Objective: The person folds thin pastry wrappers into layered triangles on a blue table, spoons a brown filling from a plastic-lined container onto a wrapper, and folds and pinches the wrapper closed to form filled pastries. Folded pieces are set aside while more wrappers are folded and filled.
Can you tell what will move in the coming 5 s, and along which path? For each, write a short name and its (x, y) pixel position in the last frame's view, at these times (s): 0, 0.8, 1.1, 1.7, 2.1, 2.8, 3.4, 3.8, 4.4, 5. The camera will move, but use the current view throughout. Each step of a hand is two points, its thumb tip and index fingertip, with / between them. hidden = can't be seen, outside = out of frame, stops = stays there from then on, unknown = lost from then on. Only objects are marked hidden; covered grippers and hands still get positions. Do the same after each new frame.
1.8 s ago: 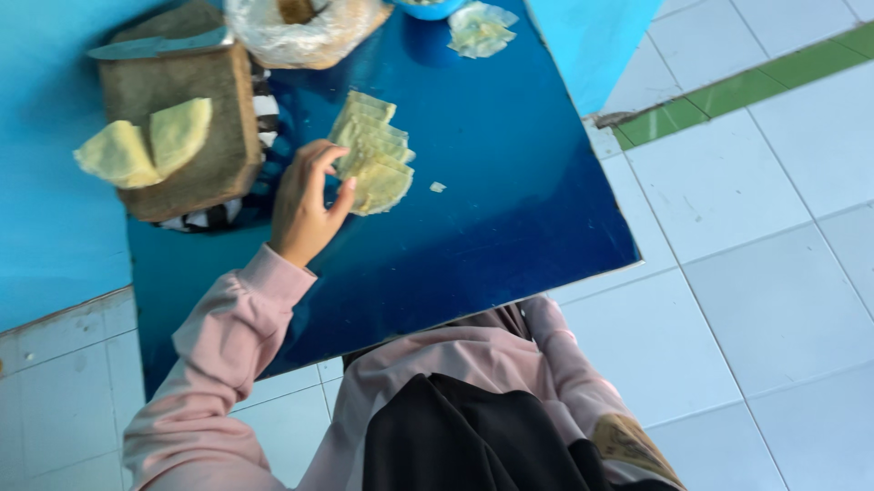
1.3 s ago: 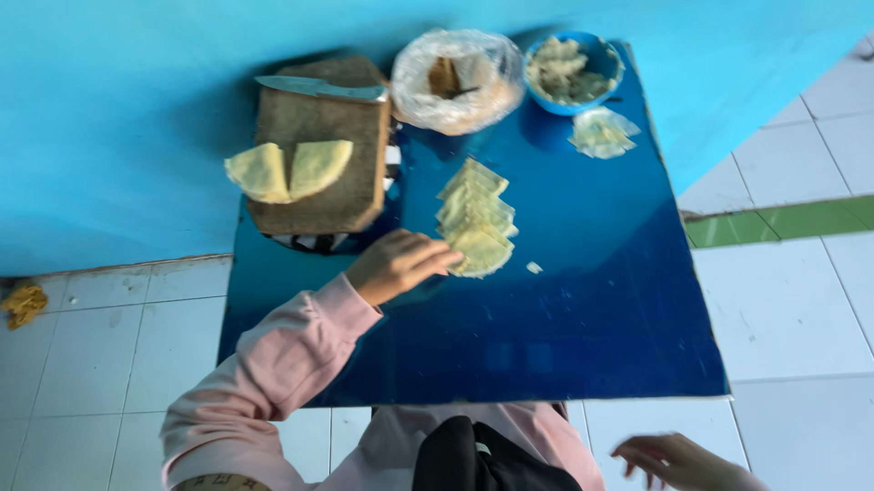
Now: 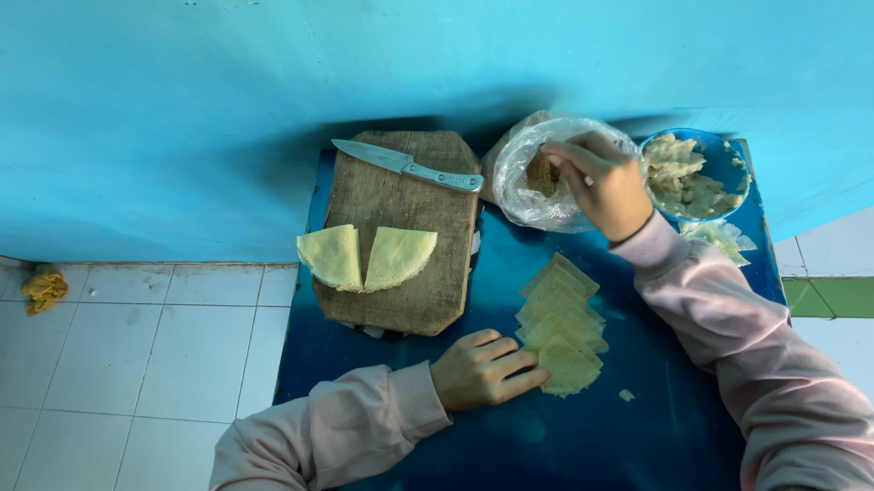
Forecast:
small dark spoon: (552, 158) (549, 162) (584, 199) (576, 351) (578, 367) (569, 364) (585, 360) (597, 338) (591, 261) (585, 184)
left hand: (532, 380)/(544, 373) (526, 379)/(527, 368) stops
right hand: (556, 164)/(547, 149) (573, 155)/(563, 150) (625, 194)/(607, 193) (603, 359)/(589, 345) (612, 392)/(598, 377) (598, 400)/(581, 380) (622, 374)/(608, 356) (637, 352)/(625, 336) (539, 169)/(535, 157) (618, 184)/(608, 179)

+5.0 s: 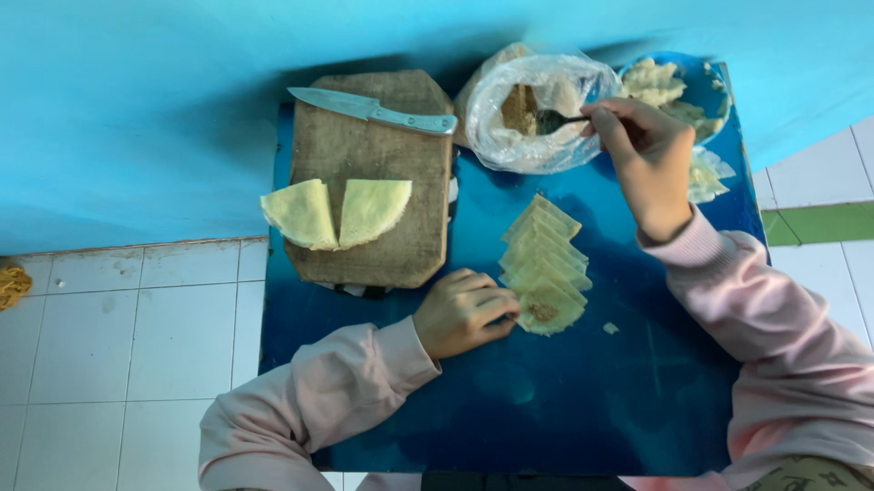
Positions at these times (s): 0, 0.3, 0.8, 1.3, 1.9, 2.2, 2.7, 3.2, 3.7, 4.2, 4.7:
small dark spoon: (565, 121) (573, 254) (562, 288) (572, 291) (577, 194) (533, 119) stops
left hand: (514, 320)/(513, 310) (514, 318)/(510, 311) (513, 317)/(508, 312) (515, 316)/(506, 308) (520, 319)/(519, 306) (514, 311)/(527, 306) (527, 318)/(538, 298) (520, 323)/(539, 310) (519, 325)/(533, 313) stops
right hand: (600, 118)/(589, 113) (606, 242)/(590, 240) (591, 286)/(577, 277) (604, 295)/(593, 283) (621, 193)/(603, 190) (546, 114)/(540, 104) (588, 318)/(576, 302) (594, 322)/(571, 304) (564, 321)/(549, 301) (562, 326)/(550, 306) (569, 328)/(549, 308)

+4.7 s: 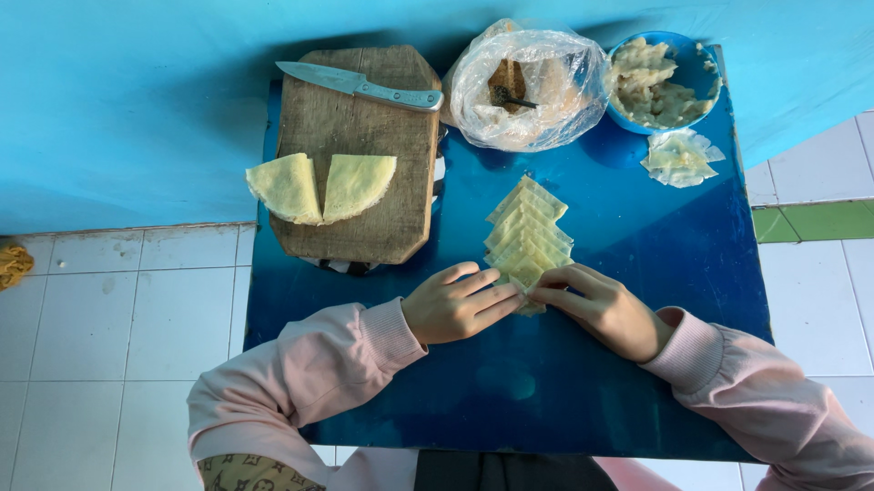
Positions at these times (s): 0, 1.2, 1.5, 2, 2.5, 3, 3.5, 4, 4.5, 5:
left hand: (504, 307)/(519, 297) (510, 317)/(516, 301) (521, 333)/(514, 299) (520, 302)/(508, 296) (519, 294)/(514, 283) (517, 299)/(513, 288) (516, 299)/(519, 289) (517, 297)/(512, 286) stops
right hand: (555, 312)/(534, 291) (561, 317)/(541, 300) (544, 314)/(540, 295) (541, 307)/(540, 287) (543, 309)/(534, 292) (537, 310)/(534, 289) (544, 304)/(535, 286) (541, 293)/(536, 280) (552, 293)/(535, 273) (545, 296)/(535, 276)

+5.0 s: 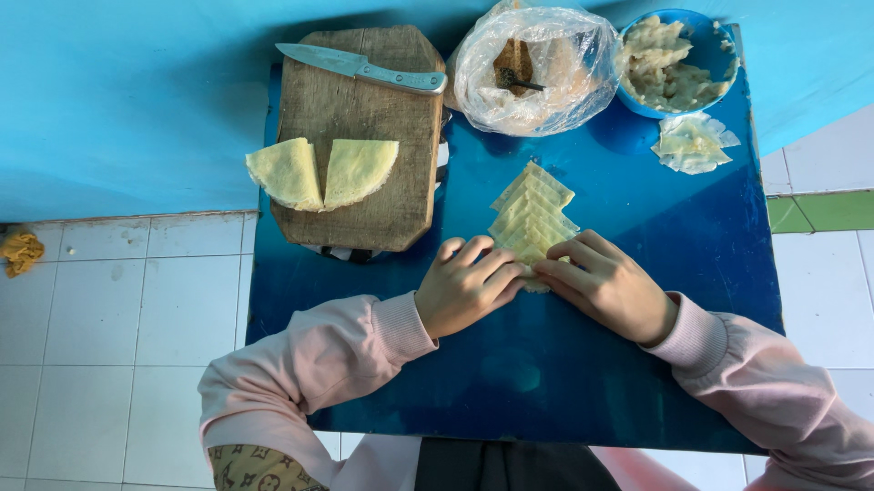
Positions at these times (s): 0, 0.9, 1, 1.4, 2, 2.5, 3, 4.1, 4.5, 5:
thin yellow pastry wrapper: (531, 269) (529, 264) (529, 264) (529, 259) (531, 252) (531, 246) (529, 236) (603, 237) (684, 488) (609, 412)
left hand: (519, 282)/(517, 270) (519, 274)/(513, 256) (519, 274)/(513, 255) (520, 273)/(514, 258) (521, 261)/(520, 247) (517, 261)/(526, 241) (512, 259)/(521, 234) (494, 265)/(505, 271) (487, 251)/(492, 248) (488, 248)/(494, 248)
right hand: (548, 286)/(538, 266) (544, 277)/(538, 259) (544, 277)/(538, 259) (546, 275)/(538, 255) (546, 268)/(539, 248) (548, 262)/(537, 238) (551, 258)/(539, 230) (632, 256)/(620, 237) outside/(683, 474) (602, 390)/(590, 387)

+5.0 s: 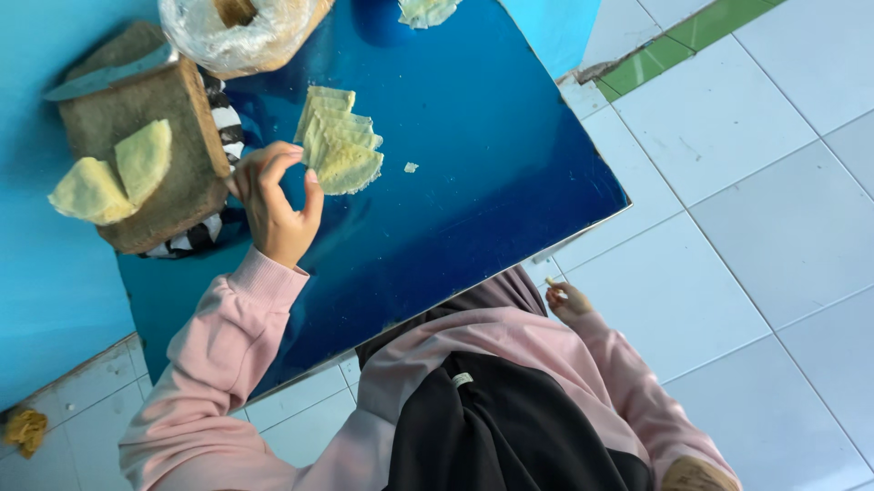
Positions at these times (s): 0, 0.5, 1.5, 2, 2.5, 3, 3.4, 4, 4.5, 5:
small dark spoon: (247, 6) (247, 6) (247, 6) (247, 6) (247, 6) outside outside (338, 70) (347, 141) (347, 150)
left hand: (309, 169)/(295, 158) (317, 174)/(307, 160) (325, 181)/(334, 166) (331, 184)/(339, 172) (340, 185)/(343, 174) (345, 189)/(349, 176) (345, 188)/(349, 179) (343, 184)/(332, 174) (345, 177)/(326, 170) (341, 173)/(325, 172)
right hand: (537, 271)/(531, 276) (507, 259)/(509, 264) (548, 270)/(539, 264) (315, 24)/outside (260, 8)/outside (267, 13)/(247, 1) outside (383, 52)/(377, 58) (400, 149)/(380, 136) (414, 171)/(383, 155)

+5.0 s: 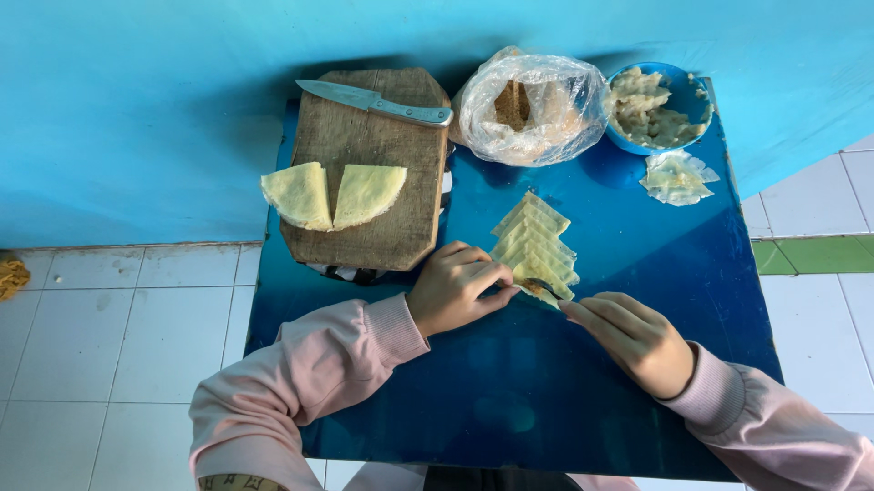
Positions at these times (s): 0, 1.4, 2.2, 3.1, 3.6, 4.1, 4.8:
small dark spoon: (549, 291) (557, 286) (546, 108) (537, 98) (568, 253) (552, 282) (557, 283)
right hand: (583, 326)/(569, 303) (591, 295)/(580, 281) (572, 133)/(566, 116) (563, 98)/(561, 87) (604, 251)/(594, 244) (582, 296)/(573, 276) (589, 302)/(581, 282)

